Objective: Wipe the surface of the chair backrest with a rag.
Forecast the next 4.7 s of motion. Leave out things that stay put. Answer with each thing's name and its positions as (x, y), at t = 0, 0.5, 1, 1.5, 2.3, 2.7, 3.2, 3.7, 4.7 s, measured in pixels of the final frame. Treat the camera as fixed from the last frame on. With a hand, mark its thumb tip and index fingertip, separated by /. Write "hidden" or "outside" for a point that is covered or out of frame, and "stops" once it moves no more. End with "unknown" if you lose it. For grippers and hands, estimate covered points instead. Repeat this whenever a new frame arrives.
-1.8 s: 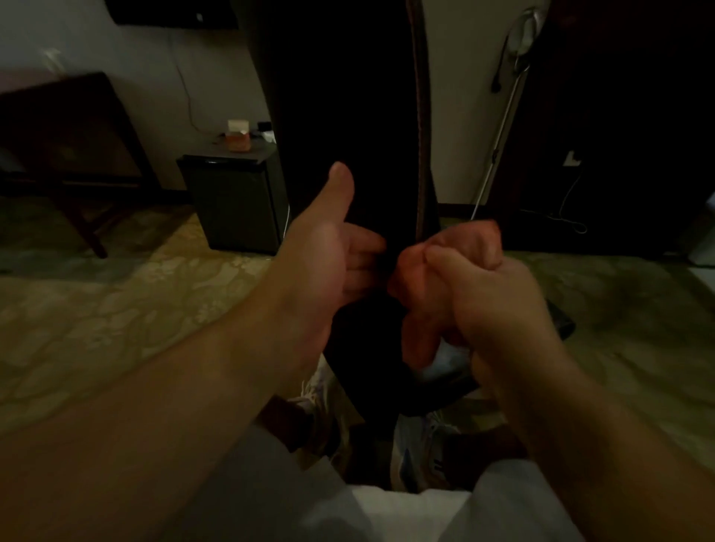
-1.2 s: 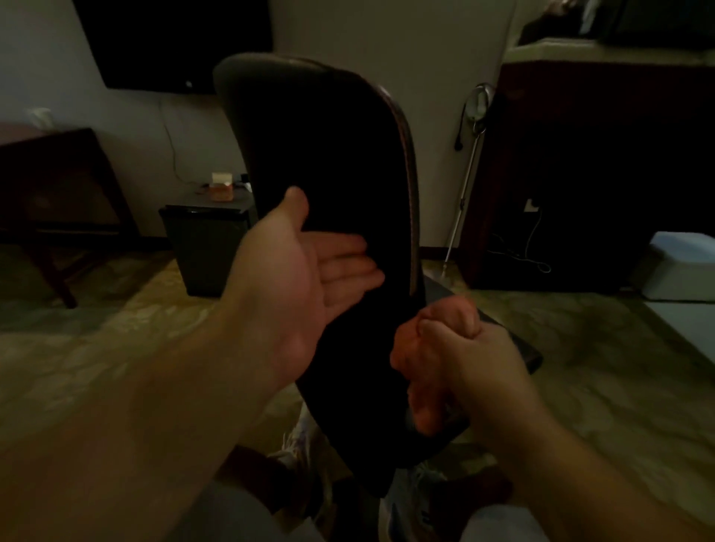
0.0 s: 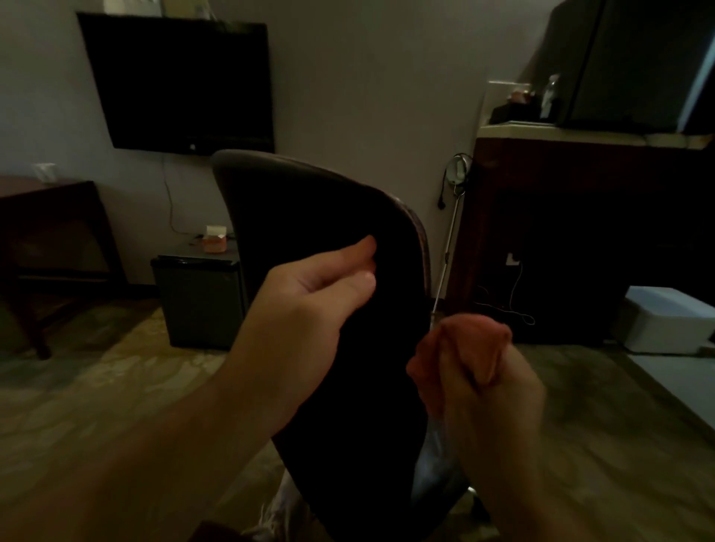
orange-red rag: (460, 349) (488, 314) (520, 302) (606, 229) (632, 266) (616, 268) (681, 255) outside (670, 202)
dark swivel chair: (357, 358) (384, 356) (386, 341) (395, 313) (439, 304) (451, 292) (468, 305) (483, 312) (489, 298)
left hand: (373, 277)/(377, 241) (399, 297)/(410, 249) (490, 305)/(460, 248) (513, 306)/(523, 252) (519, 223)/(487, 198) (531, 222)/(490, 201) (608, 229)/(563, 196) (631, 212)/(604, 172) (578, 207)/(583, 169)
right hand: (439, 336)/(438, 342) (469, 299)/(471, 313) (504, 289)/(501, 297) (601, 212)/(576, 215) (560, 272)/(569, 262) (576, 262)/(569, 250) (632, 265)/(619, 256) (691, 234)/(663, 244) (645, 220)/(643, 192)

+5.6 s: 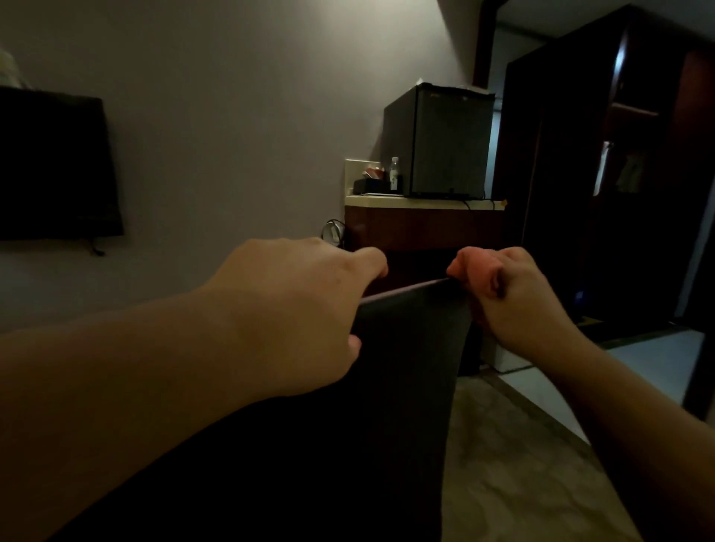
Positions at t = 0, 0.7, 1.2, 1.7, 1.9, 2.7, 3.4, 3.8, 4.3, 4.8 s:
orange-red rag: (477, 270) (462, 267) (464, 266) (454, 280) (462, 267) (475, 275) (485, 285) (493, 281) (510, 308) (530, 332)
dark swivel chair: (324, 430) (316, 432) (318, 452) (321, 453) (341, 445) (356, 461) (393, 449) (402, 440) (411, 430) (415, 451)
left hand: (377, 337)/(402, 265) (377, 332)/(406, 265) (367, 340)/(372, 312) (390, 343)/(382, 333) (420, 243)/(389, 318) (407, 259)/(439, 319) (440, 272)/(461, 316) (468, 264)/(474, 310) (473, 256)/(479, 305) (451, 280)/(471, 318)
right hand: (466, 287)/(456, 260) (453, 292)/(440, 259) (461, 284)/(450, 247) (452, 300)/(431, 267) (455, 293)/(438, 255) (453, 298)/(447, 275) (456, 298)/(455, 287) (463, 297)/(459, 281) (476, 322)/(472, 307) (486, 339)/(487, 329)

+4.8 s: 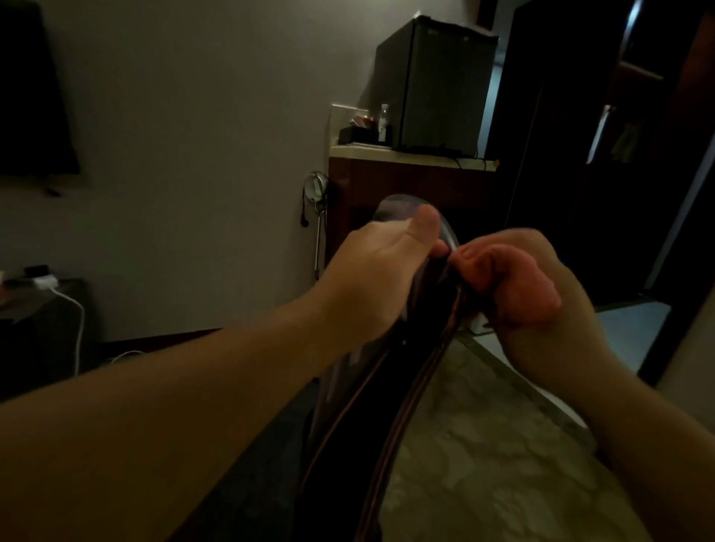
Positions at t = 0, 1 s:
orange-red rag: (508, 277) (474, 272)
dark swivel chair: (369, 402) (361, 378)
left hand: (423, 208)/(445, 264) (414, 210)/(435, 246)
right hand: (458, 285)/(460, 271) (440, 275)/(444, 259)

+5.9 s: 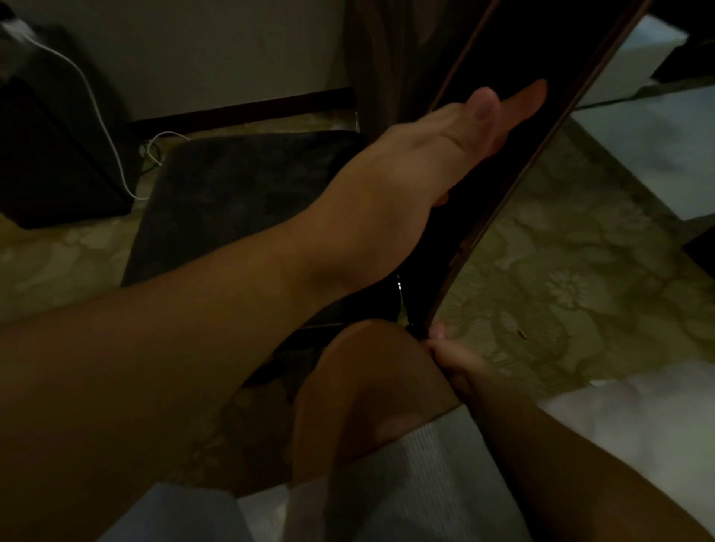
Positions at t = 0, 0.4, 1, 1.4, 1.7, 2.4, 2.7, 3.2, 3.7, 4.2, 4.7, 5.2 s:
orange-red rag: hidden (425, 342) (427, 333) (435, 329) (434, 323) (457, 294) (466, 283) (483, 250) (480, 246) (506, 217) (550, 122) outside
dark swivel chair: hidden (426, 94) (432, 70) (428, 43) (433, 7) outside outside outside outside hidden hidden hidden

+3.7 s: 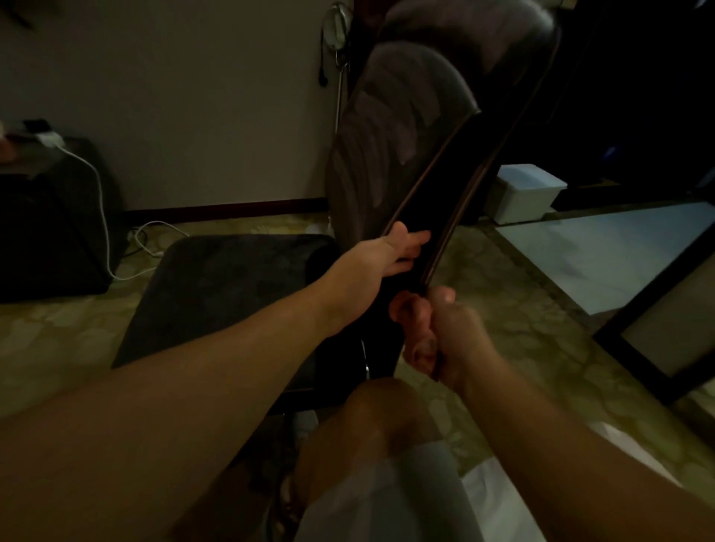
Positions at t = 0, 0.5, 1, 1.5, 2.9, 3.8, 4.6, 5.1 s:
orange-red rag: (417, 326) (427, 307) (440, 260) (484, 191) (424, 283) (311, 324) (241, 346) (205, 357)
dark swivel chair: (385, 215) (391, 204) (407, 206) (407, 206) (407, 206) (272, 237) (129, 253) (54, 259)
left hand: (395, 226)/(421, 238) (393, 224)/(418, 240) (420, 229)/(427, 242) (465, 157)/(454, 171) (405, 286)/(404, 309) (229, 406)/(220, 387) (173, 336)/(182, 336) (93, 336)/(70, 316)
right hand: (425, 298)/(412, 307) (429, 275)/(424, 290) (452, 215)/(429, 236) (496, 145)/(478, 167) (435, 257)/(422, 274) (288, 313)/(299, 317) (246, 326)/(232, 332) (209, 324)/(209, 322)

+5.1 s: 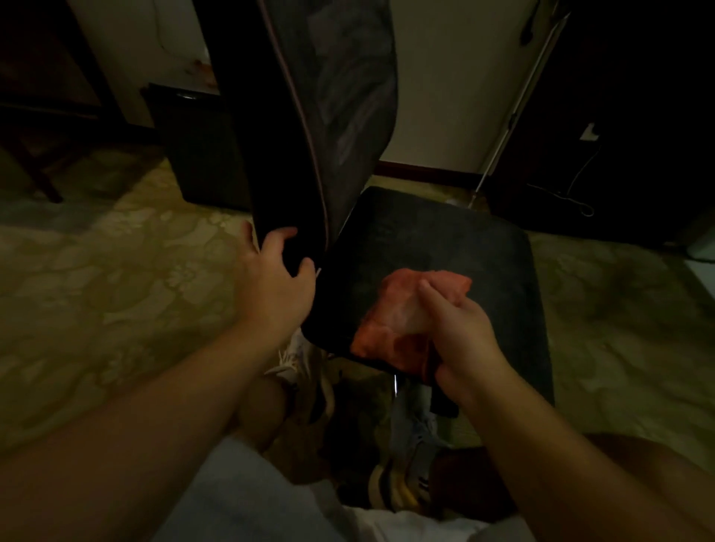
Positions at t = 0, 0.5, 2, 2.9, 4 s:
orange-red rag: (402, 313) (389, 324) (377, 300) (322, 327) (323, 328)
dark swivel chair: (335, 179) (337, 173) (313, 139) (345, 197) (348, 186)
left hand: (308, 258)/(294, 233) (341, 305)/(335, 293) (316, 271)/(312, 246) (305, 270)/(294, 256) (308, 277)/(301, 259)
right hand: (417, 282)/(412, 279) (397, 310)/(392, 297) (391, 275)/(379, 285) (320, 293)/(307, 302) (322, 296)/(308, 304)

